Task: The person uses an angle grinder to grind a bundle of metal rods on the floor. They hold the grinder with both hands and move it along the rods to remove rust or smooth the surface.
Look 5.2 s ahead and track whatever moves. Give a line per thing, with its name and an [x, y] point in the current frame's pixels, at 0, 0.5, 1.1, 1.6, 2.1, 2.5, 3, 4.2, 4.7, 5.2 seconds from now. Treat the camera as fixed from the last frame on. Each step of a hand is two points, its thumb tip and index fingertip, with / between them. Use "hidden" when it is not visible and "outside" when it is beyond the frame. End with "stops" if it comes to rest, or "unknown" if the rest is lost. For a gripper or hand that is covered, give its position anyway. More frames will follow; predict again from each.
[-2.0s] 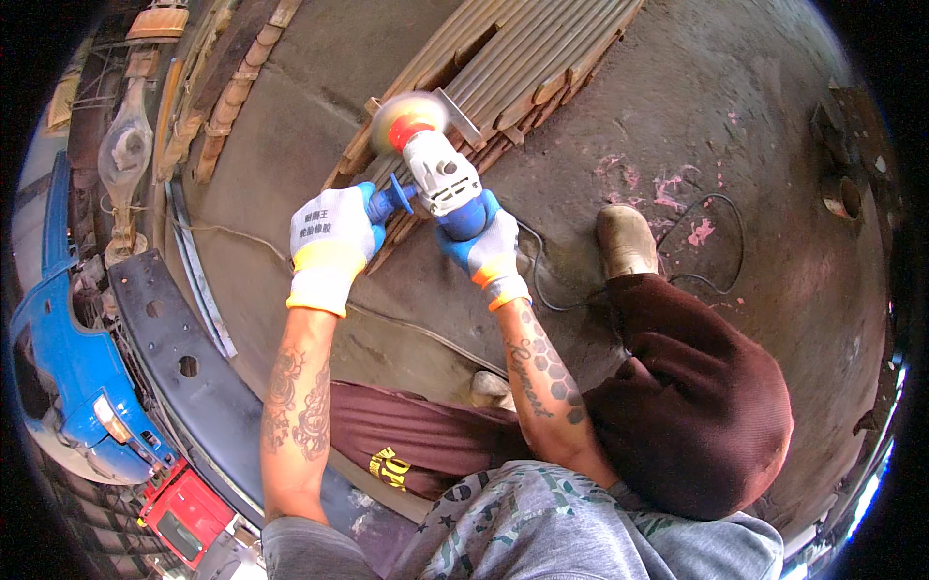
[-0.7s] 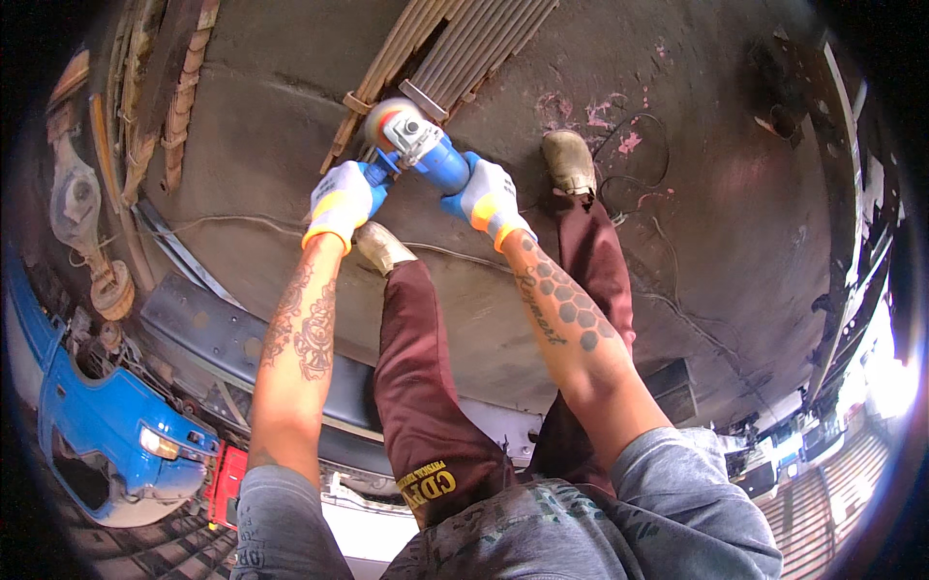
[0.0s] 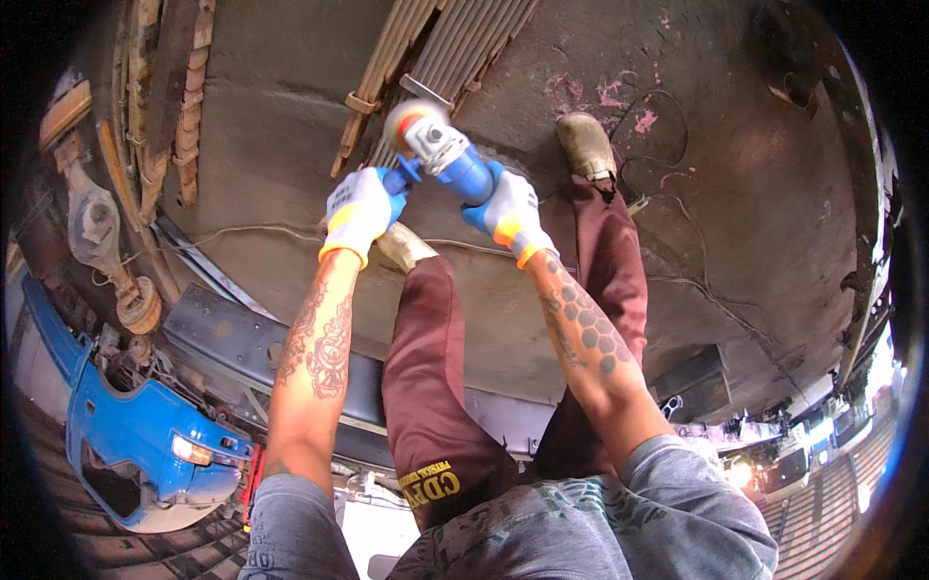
blue and silver angle grinder with red wire cup brush: [440, 149] [431, 147] [436, 145] [437, 146] [437, 149] [444, 155] [440, 152] [426, 142] [428, 155] [446, 108]
left hand: [406, 187]/[389, 185] [396, 182]/[377, 183] [400, 182]/[384, 182] [402, 187]/[388, 187] [404, 184]/[389, 194] [406, 182]/[390, 187] [387, 180]/[382, 180] [388, 178]/[377, 180] [395, 193]/[385, 190] [391, 141]/[386, 133]
right hand: [469, 210]/[482, 180] [458, 207]/[471, 178] [457, 205]/[470, 176] [461, 203]/[473, 170] [460, 205]/[470, 172] [454, 211]/[469, 186] [440, 211]/[452, 184] [452, 197]/[467, 170] [456, 206]/[470, 179] [458, 172]/[479, 148]

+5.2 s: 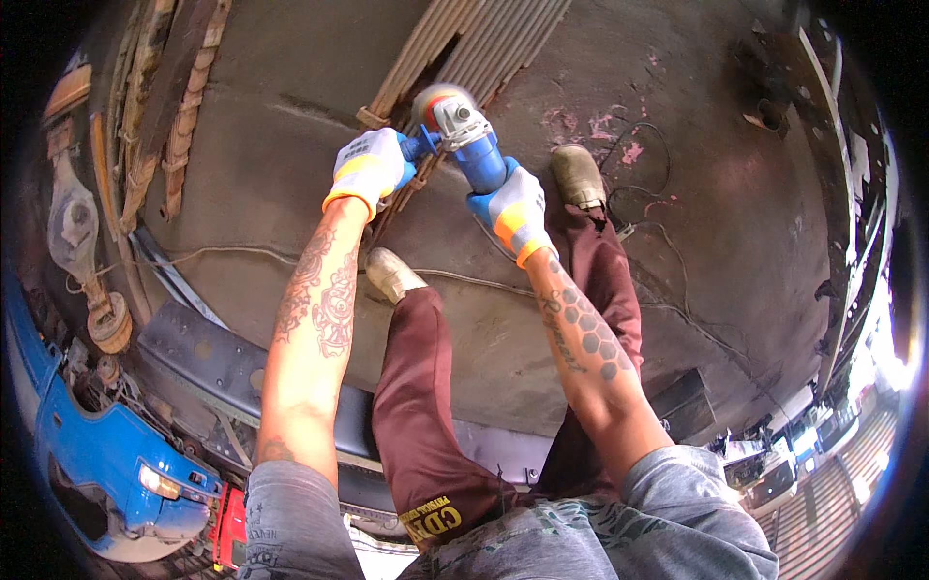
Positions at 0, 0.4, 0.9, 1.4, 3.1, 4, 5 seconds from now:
blue and silver angle grinder with red wire cup brush: [463, 132] [407, 179] [391, 219] [415, 175] [396, 184] [394, 184] [403, 218]
left hand: [407, 160]/[400, 153] [368, 217]/[359, 214] [373, 258]/[359, 261] [382, 231]/[379, 225] [372, 239]/[367, 242] [378, 234]/[375, 239] [396, 276]/[393, 287]
right hand: [471, 196]/[491, 174] [429, 235]/[443, 210] [427, 263]/[435, 237] [457, 229]/[460, 200] [417, 234]/[411, 210] [420, 232]/[415, 210] [432, 256]/[426, 232]

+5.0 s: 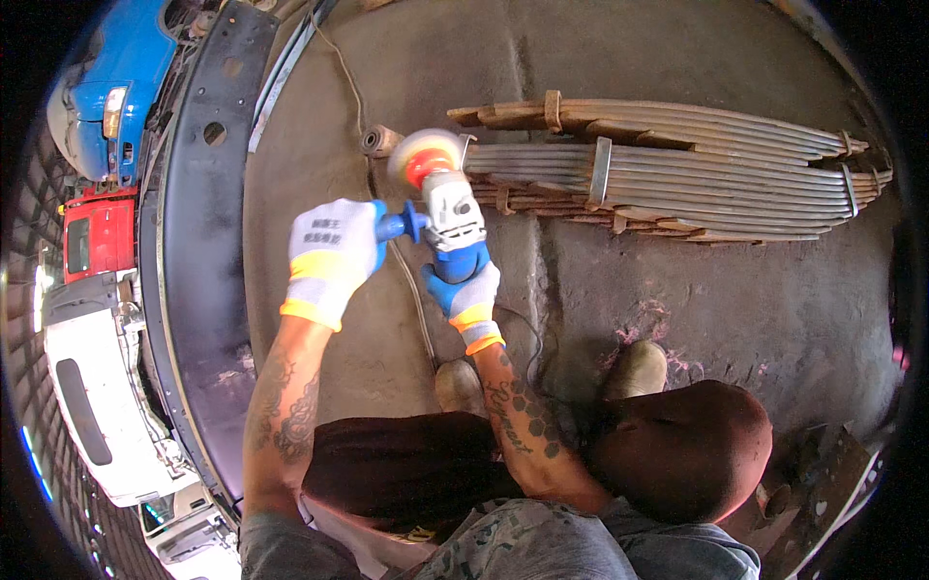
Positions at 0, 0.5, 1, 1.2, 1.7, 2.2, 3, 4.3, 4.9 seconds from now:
blue and silver angle grinder with red wire cup brush: [447, 204] [409, 195] [421, 190] [413, 193] [407, 189] [400, 187] [424, 180] [404, 160] [389, 159]
left hand: [375, 227]/[361, 231] [350, 215]/[339, 219] [366, 216]/[351, 215] [363, 218]/[345, 218] [368, 214]/[353, 212] [365, 215]/[355, 207] [388, 209]/[373, 210] [365, 188]/[353, 187] [350, 193]/[345, 186]
right hand: [421, 265]/[444, 244] [406, 259]/[431, 241] [424, 257]/[449, 234] [423, 258]/[445, 234] [428, 248]/[447, 225] [429, 240]/[444, 215] [445, 229]/[463, 209] [418, 222]/[438, 199] [408, 222]/[423, 202]

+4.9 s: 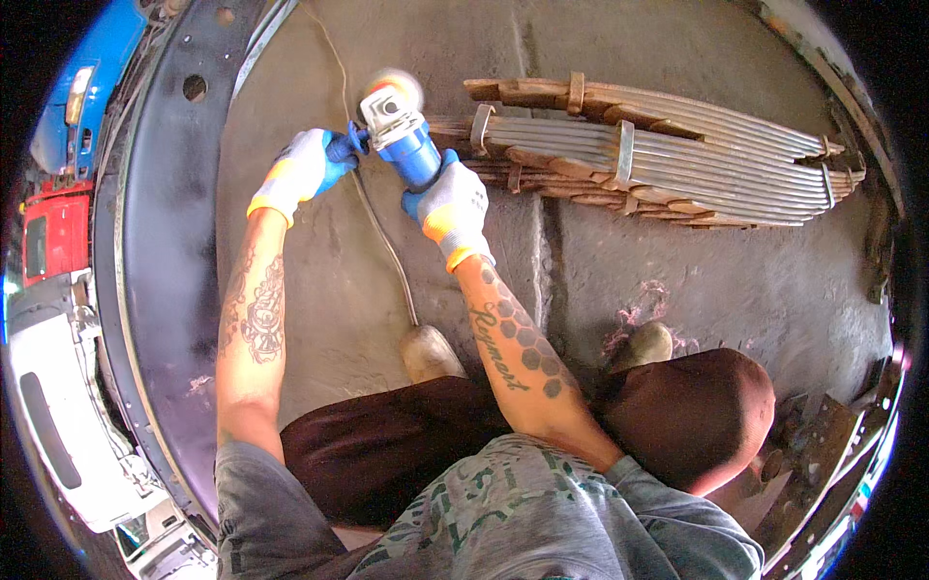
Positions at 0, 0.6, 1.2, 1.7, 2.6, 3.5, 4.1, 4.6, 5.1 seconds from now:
blue and silver angle grinder with red wire cup brush: [396, 126] [399, 127] [428, 123] [379, 148] [404, 135] [427, 144] [401, 146] [412, 142] [421, 153]
left hand: [348, 162]/[340, 155] [361, 162]/[355, 159] [377, 158]/[364, 155] [346, 176]/[338, 172] [357, 163]/[354, 150] [372, 167]/[374, 153] [354, 174]/[355, 162] [364, 169]/[363, 157] [367, 182]/[363, 173]
right hand: [416, 194]/[433, 174] [423, 196]/[444, 172] [439, 195]/[462, 172] [412, 205]/[427, 186] [425, 199]/[449, 176] [438, 205]/[463, 182] [420, 203]/[442, 180] [431, 199]/[454, 175] [431, 213]/[455, 189]

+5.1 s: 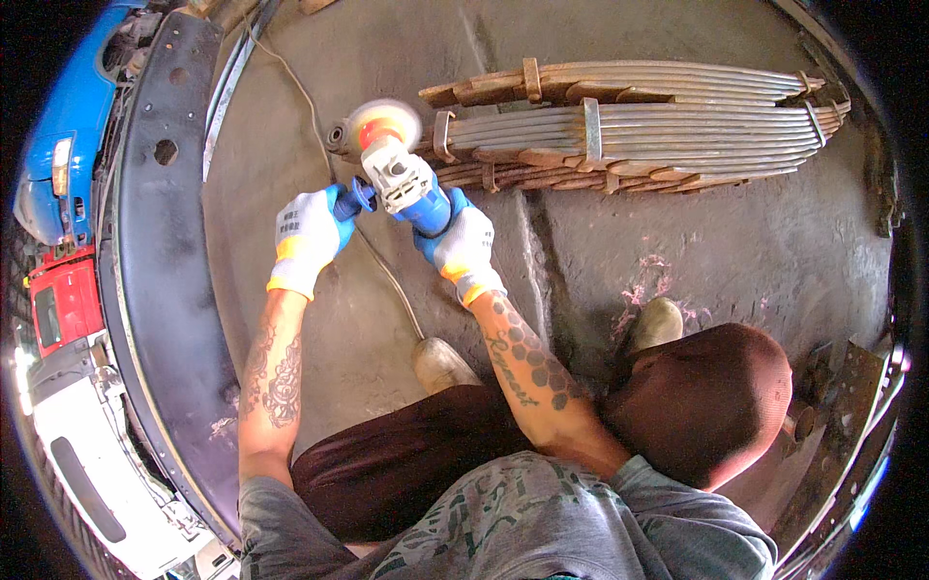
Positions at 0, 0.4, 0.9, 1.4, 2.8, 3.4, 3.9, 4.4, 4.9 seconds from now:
blue and silver angle grinder with red wire cup brush: [396, 171] [400, 187] [412, 197] [414, 216] [370, 179] [363, 169] [357, 164] [382, 152] [354, 185]
left hand: [349, 209]/[344, 201] [353, 231]/[343, 229] [367, 237]/[354, 241] [369, 249]/[356, 253] [328, 226]/[316, 229] [316, 208]/[306, 212] [310, 200]/[301, 202] [325, 180]/[316, 179] [306, 219]/[300, 220]
right hand: [417, 228]/[436, 200] [419, 249]/[440, 223] [428, 260]/[452, 236] [423, 276]/[445, 251] [388, 244]/[409, 213] [380, 229]/[401, 202] [373, 224]/[393, 200] [387, 214]/[409, 192] [374, 238]/[389, 209]

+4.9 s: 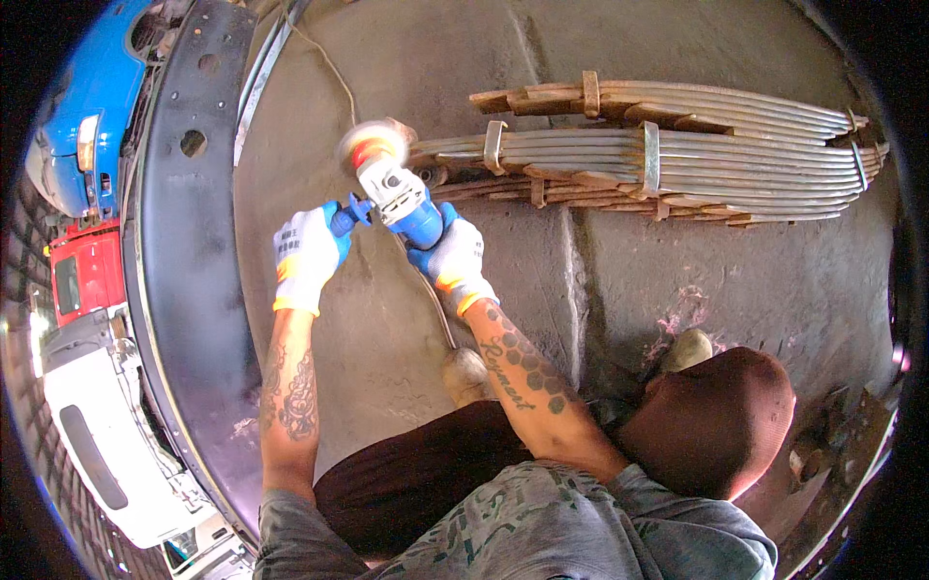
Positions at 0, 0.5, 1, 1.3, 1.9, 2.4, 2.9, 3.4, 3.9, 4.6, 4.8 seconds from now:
blue and silver angle grinder with red wire cup brush: [392, 187] [399, 174] [401, 174] [414, 168] [417, 172] [434, 171] [450, 170] [454, 171] [462, 166] [475, 166] [471, 163]
left hand: [340, 221]/[333, 220] [351, 204]/[342, 203] [352, 202]/[344, 200] [362, 195]/[353, 192] [369, 193]/[358, 193] [379, 197]/[373, 189] [388, 198]/[385, 186] [395, 198]/[388, 188] [406, 202]/[394, 198] [436, 225]/[413, 225] [436, 218]/[412, 217]
right hand: [410, 244]/[427, 214] [419, 228]/[438, 202] [416, 228]/[438, 202] [428, 224]/[448, 198] [433, 229]/[453, 202] [445, 227]/[470, 198] [455, 226]/[481, 200] [460, 226]/[485, 201] [475, 226]/[496, 196] [498, 236]/[509, 195] [497, 236]/[505, 195]

